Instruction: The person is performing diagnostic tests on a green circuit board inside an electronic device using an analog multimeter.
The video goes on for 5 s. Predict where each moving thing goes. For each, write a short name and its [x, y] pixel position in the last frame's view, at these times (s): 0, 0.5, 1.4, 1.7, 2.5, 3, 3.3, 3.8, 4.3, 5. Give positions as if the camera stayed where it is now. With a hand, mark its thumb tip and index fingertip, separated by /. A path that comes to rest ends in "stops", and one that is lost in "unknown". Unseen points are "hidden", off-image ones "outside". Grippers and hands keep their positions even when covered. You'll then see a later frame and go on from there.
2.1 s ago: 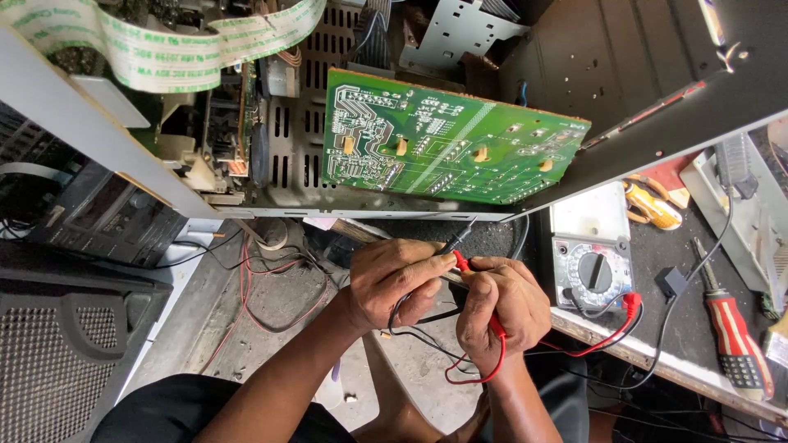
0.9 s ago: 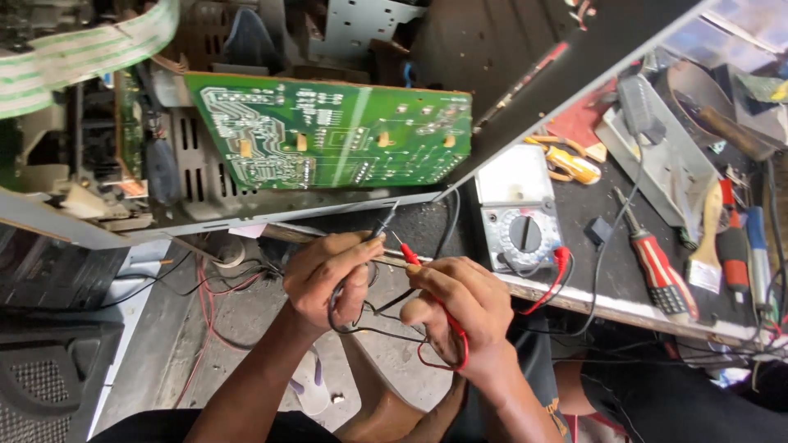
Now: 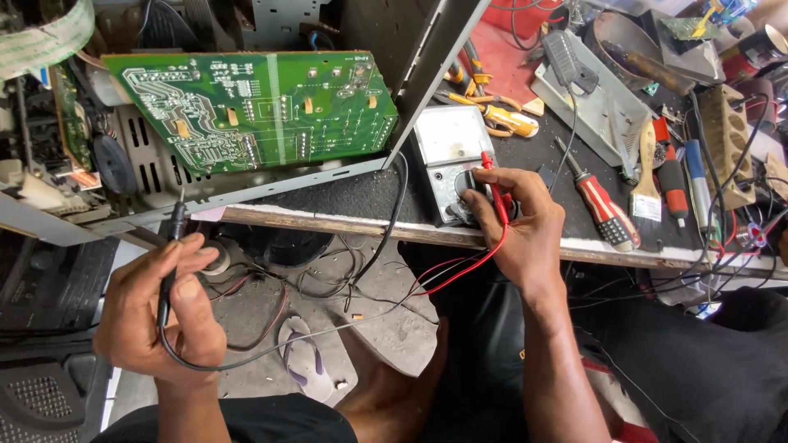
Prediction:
red test probe: [495, 190] [490, 189] [305, 260] [287, 237] [255, 224] [280, 225] [257, 228] [248, 223] [240, 214] [238, 215]
black test probe: [171, 252] [149, 251] [173, 242] [179, 230] [168, 230] [166, 228] [178, 220] stops
left hand: [181, 277]/[175, 247] [157, 261]/[153, 236] [190, 228]/[179, 214] [197, 225]/[186, 208] [186, 216]/[172, 207] [191, 214]/[162, 200] [201, 209]/[173, 197] [194, 207]/[178, 193] stops
right hand: [466, 193]/[477, 178] [507, 218]/[473, 182] [294, 271]/[289, 249] [279, 245]/[272, 224] [242, 231]/[239, 207] [270, 235]/[271, 213] [252, 236]/[245, 217] [240, 232]/[235, 209] [226, 212]/[219, 196] [223, 214]/[218, 201]

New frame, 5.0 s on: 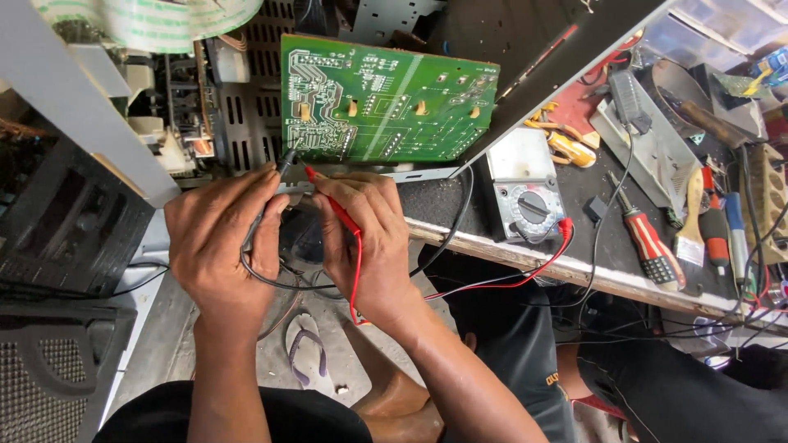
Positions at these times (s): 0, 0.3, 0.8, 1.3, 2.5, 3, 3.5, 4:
red test probe: [332, 203] [332, 205] [335, 207] [333, 206] hidden hidden hidden [630, 201]

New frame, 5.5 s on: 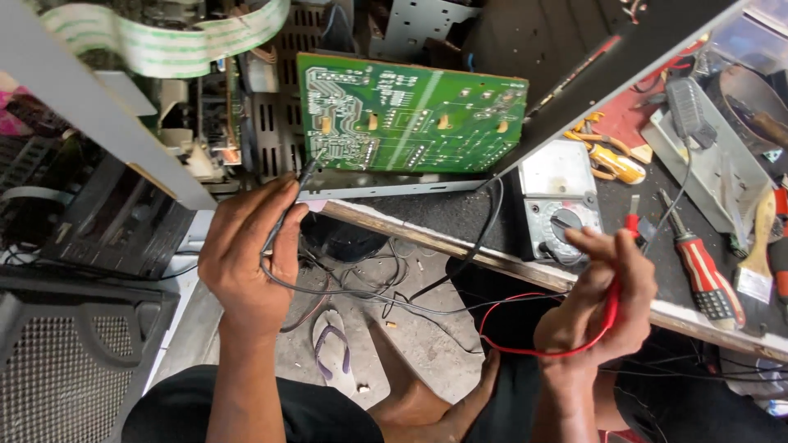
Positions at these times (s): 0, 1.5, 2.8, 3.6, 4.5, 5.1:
red test probe: [624, 255] [355, 221] [356, 215] stops
right hand: [598, 274]/[611, 236] [341, 225]/[346, 207] [335, 207]/[341, 201] [344, 213]/[346, 203] [340, 205]/[347, 198] [337, 206]/[343, 199]

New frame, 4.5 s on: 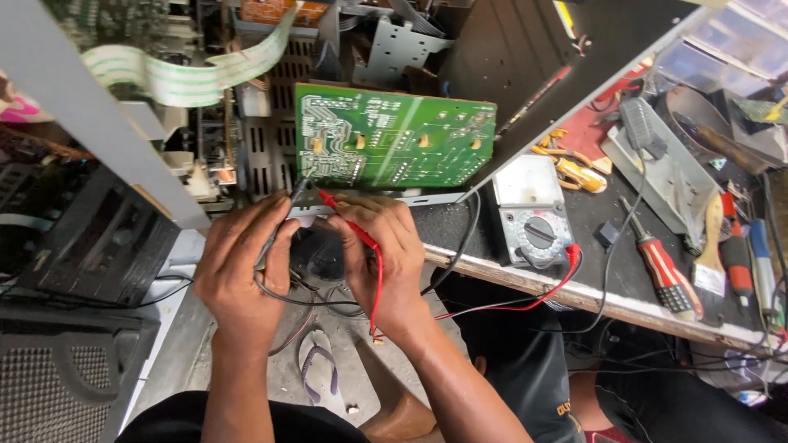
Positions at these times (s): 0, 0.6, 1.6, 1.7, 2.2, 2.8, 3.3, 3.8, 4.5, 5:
red test probe: [351, 223] [347, 225] [429, 257] [497, 248] [570, 227] [387, 254] [349, 232] [344, 227] [340, 230] [346, 235]
right hand: [329, 217]/[335, 210] [326, 217]/[332, 210] [419, 279]/[404, 263] [476, 261]/[464, 251] [526, 225]/[535, 224] [375, 265]/[378, 232] [328, 229]/[329, 211] [324, 223]/[323, 210] [323, 224]/[320, 211] [333, 234]/[327, 220]

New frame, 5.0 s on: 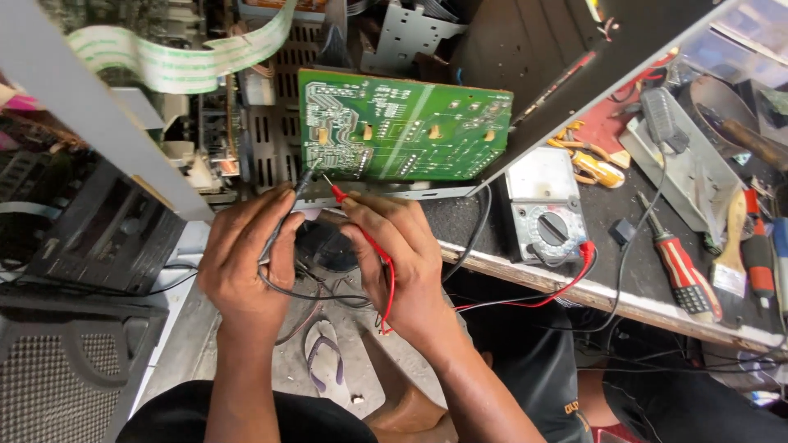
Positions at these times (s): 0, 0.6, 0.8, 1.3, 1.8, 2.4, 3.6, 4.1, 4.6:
red test probe: [361, 225] [594, 222] [587, 217] [581, 215] [445, 269] [407, 212] [407, 191] stops
right hand: [347, 225]/[342, 210] [555, 220]/[560, 214] [552, 227]/[550, 213] [562, 227]/[549, 221] [433, 285]/[432, 254] [396, 218]/[405, 200] [398, 198]/[400, 182] stops

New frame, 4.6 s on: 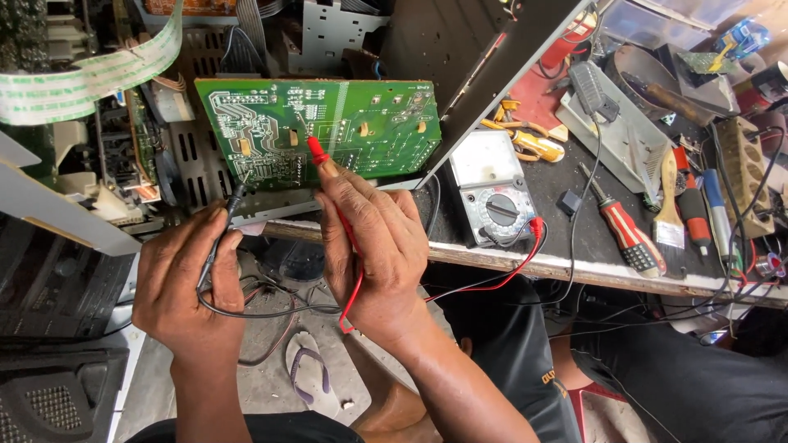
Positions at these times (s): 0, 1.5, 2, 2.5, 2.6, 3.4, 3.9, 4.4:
left hand: [233, 228]/[219, 215] [246, 230]/[219, 215] stops

